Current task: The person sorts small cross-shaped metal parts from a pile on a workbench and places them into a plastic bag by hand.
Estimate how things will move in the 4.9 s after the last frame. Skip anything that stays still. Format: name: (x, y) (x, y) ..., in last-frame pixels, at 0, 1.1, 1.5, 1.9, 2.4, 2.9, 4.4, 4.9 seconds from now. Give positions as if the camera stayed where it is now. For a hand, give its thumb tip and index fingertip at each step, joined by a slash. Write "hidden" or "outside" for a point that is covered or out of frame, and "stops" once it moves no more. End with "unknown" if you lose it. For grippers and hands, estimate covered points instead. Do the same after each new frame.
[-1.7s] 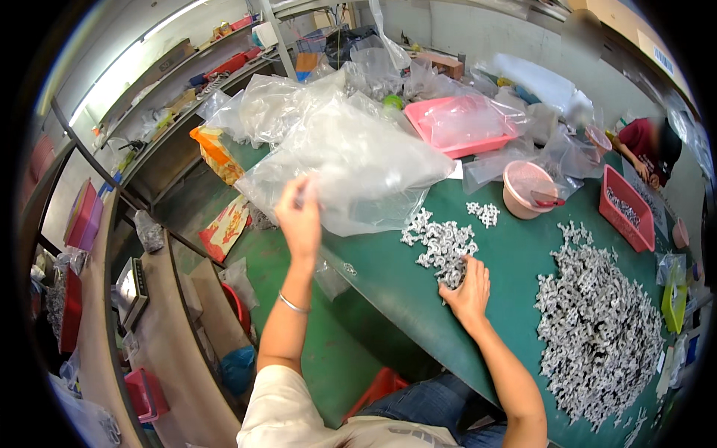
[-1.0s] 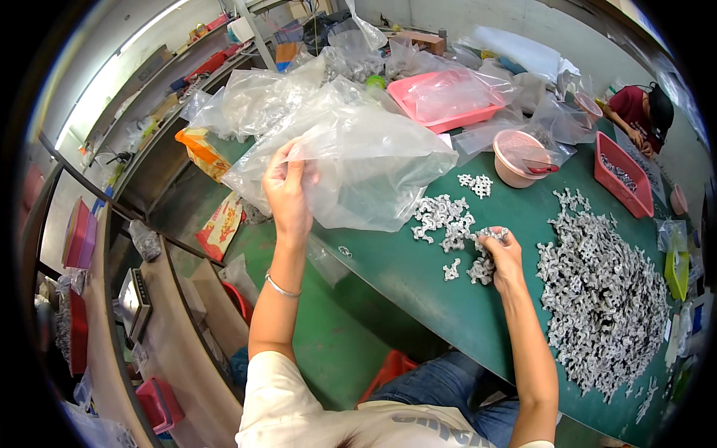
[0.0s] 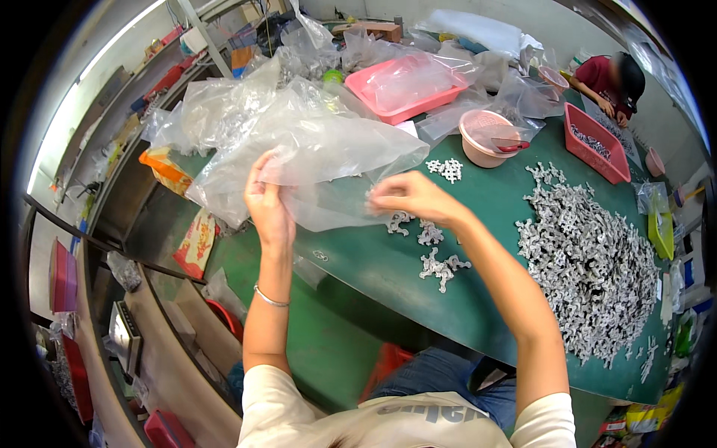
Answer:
second handful of metal parts: (430, 233) (448, 219) (410, 200) hidden hidden hidden hidden hidden
third handful of metal parts: (443, 268) (443, 268) (443, 268) (443, 268) (441, 266) (446, 271) (396, 222) (389, 216)
left hand: (277, 166)/(274, 151) (292, 186)/(291, 172) (302, 186)/(299, 172) (310, 202)/(307, 186) (409, 294)/(420, 284) (433, 297)/(440, 277) (422, 290)/(425, 271) (424, 290)/(428, 274)
right hand: (380, 203)/(375, 199) (439, 228)/(446, 210) (399, 177)/(399, 184) (439, 247)/(438, 203) (426, 284)/(433, 256) (439, 273)/(448, 262) (384, 242)/(390, 196) (369, 237)/(370, 206)

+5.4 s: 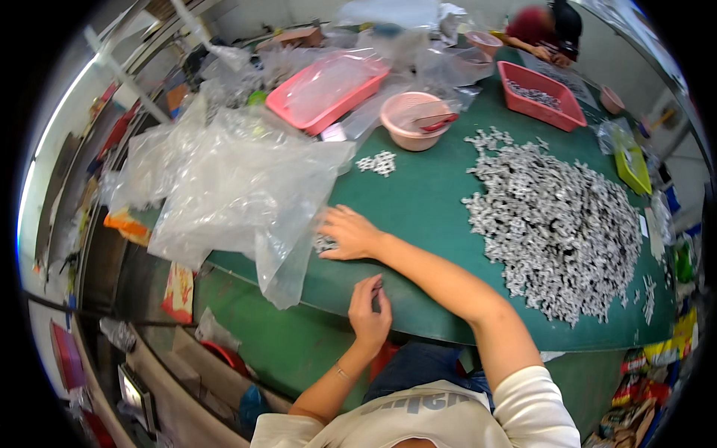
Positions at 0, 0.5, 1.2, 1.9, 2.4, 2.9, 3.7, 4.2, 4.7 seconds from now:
third handful of metal parts: (326, 242) (346, 245) (363, 262) (392, 223) (377, 221) (384, 246) (373, 259) (374, 261) (412, 277)
left hand: (378, 292)/(377, 277) (378, 292)/(377, 277) (375, 287)/(341, 237) (351, 248)/(353, 237) (360, 226)/(374, 214) (362, 227)/(382, 217) (347, 242)/(357, 232) (346, 246)/(355, 235) (387, 254)/(404, 244)
right hand: (324, 259)/(315, 230) (303, 233)/(302, 201) (363, 279)/(352, 251) (380, 230)/(386, 217) (367, 225)/(374, 212) (374, 251)/(377, 228) (397, 288)/(397, 261) (395, 270)/(399, 266) (401, 232)/(406, 229)

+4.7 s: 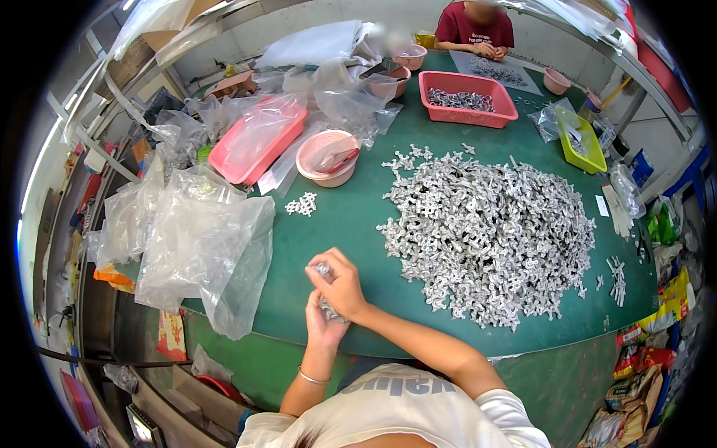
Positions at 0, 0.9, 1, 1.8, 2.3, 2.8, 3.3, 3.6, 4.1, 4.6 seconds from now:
third handful of metal parts: (330, 305) (318, 317) (316, 317) (279, 286) (221, 277) (234, 273) (234, 273) (234, 273) hidden hidden
left hand: (316, 284)/(330, 274) (306, 298)/(317, 292) (303, 299)/(314, 293) (264, 270)/(271, 264) (224, 259)/(218, 256) (408, 273)/(400, 245) (407, 294)/(412, 279) (388, 306)/(393, 294) (399, 318)/(405, 305) (397, 310)/(400, 296)
right hand: (314, 269)/(318, 265) (334, 267)/(332, 252) (318, 276)/(311, 259) (328, 299)/(326, 289) (355, 323)/(353, 316) (414, 329)/(415, 320) (448, 331)/(459, 312) (449, 307)/(459, 288) (444, 265)/(441, 254) (427, 248)/(430, 246)

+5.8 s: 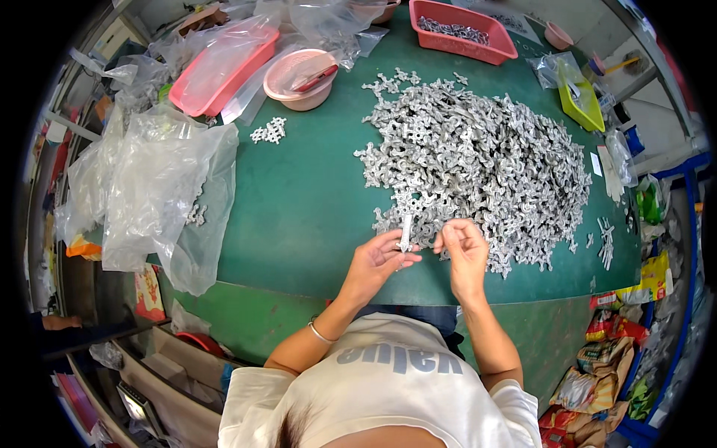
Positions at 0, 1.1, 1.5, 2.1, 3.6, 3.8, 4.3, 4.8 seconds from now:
flat metal strip: (406, 233) (388, 223) (420, 251) (595, 254) hidden hidden hidden hidden
cross-shaped metal part: hidden hidden hidden hidden (421, 233) (406, 256) (404, 263) (389, 266)
left hand: (404, 256)/(405, 232) (385, 248)/(387, 224) (415, 259)/(422, 238) (398, 250)/(401, 231) (382, 266)/(383, 247) (393, 267)/(394, 244) (394, 275)/(396, 253) (379, 273)/(383, 256)
right hand: (446, 230)/(441, 226) (438, 124)/(428, 114) (450, 259)/(447, 246) (592, 257)/(596, 256) (436, 229)/(427, 228) (428, 246)/(414, 249) (421, 265)/(413, 254) (409, 274)/(405, 259)

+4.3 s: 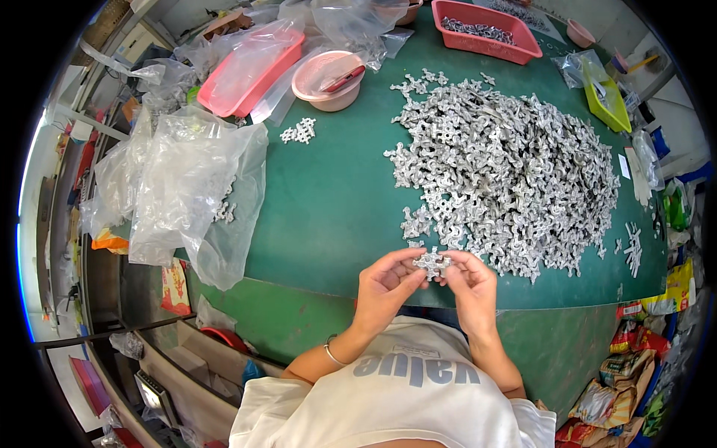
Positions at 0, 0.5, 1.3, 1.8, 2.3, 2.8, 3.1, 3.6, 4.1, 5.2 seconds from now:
cross-shaped metal part: (431, 263) (416, 266) (309, 153) stops
cross-shaped metal part: hidden hidden (446, 221) (441, 260) (441, 268) (407, 263) hidden hidden hidden hidden
cross-shaped metal part: hidden hidden hidden hidden hidden hidden hidden (420, 221) (418, 259) (437, 284)
left hand: (421, 275)/(424, 253) (406, 273)/(411, 256) (385, 244)/(383, 218) (421, 269)/(423, 252) (418, 274)/(422, 260) (380, 261)/(384, 253) (275, 218)/(267, 207) (397, 272)/(399, 255) (397, 268)/(401, 253) (407, 287)/(411, 291)
right hand: (449, 265)/(441, 255) (436, 275)/(433, 260) (435, 233)/(443, 218) (441, 270)/(444, 247) (453, 275)/(451, 259) (421, 271)/(418, 259) (422, 275)/(418, 264) (413, 233)/(419, 219) (436, 260)/(431, 253) (455, 281)/(448, 272)

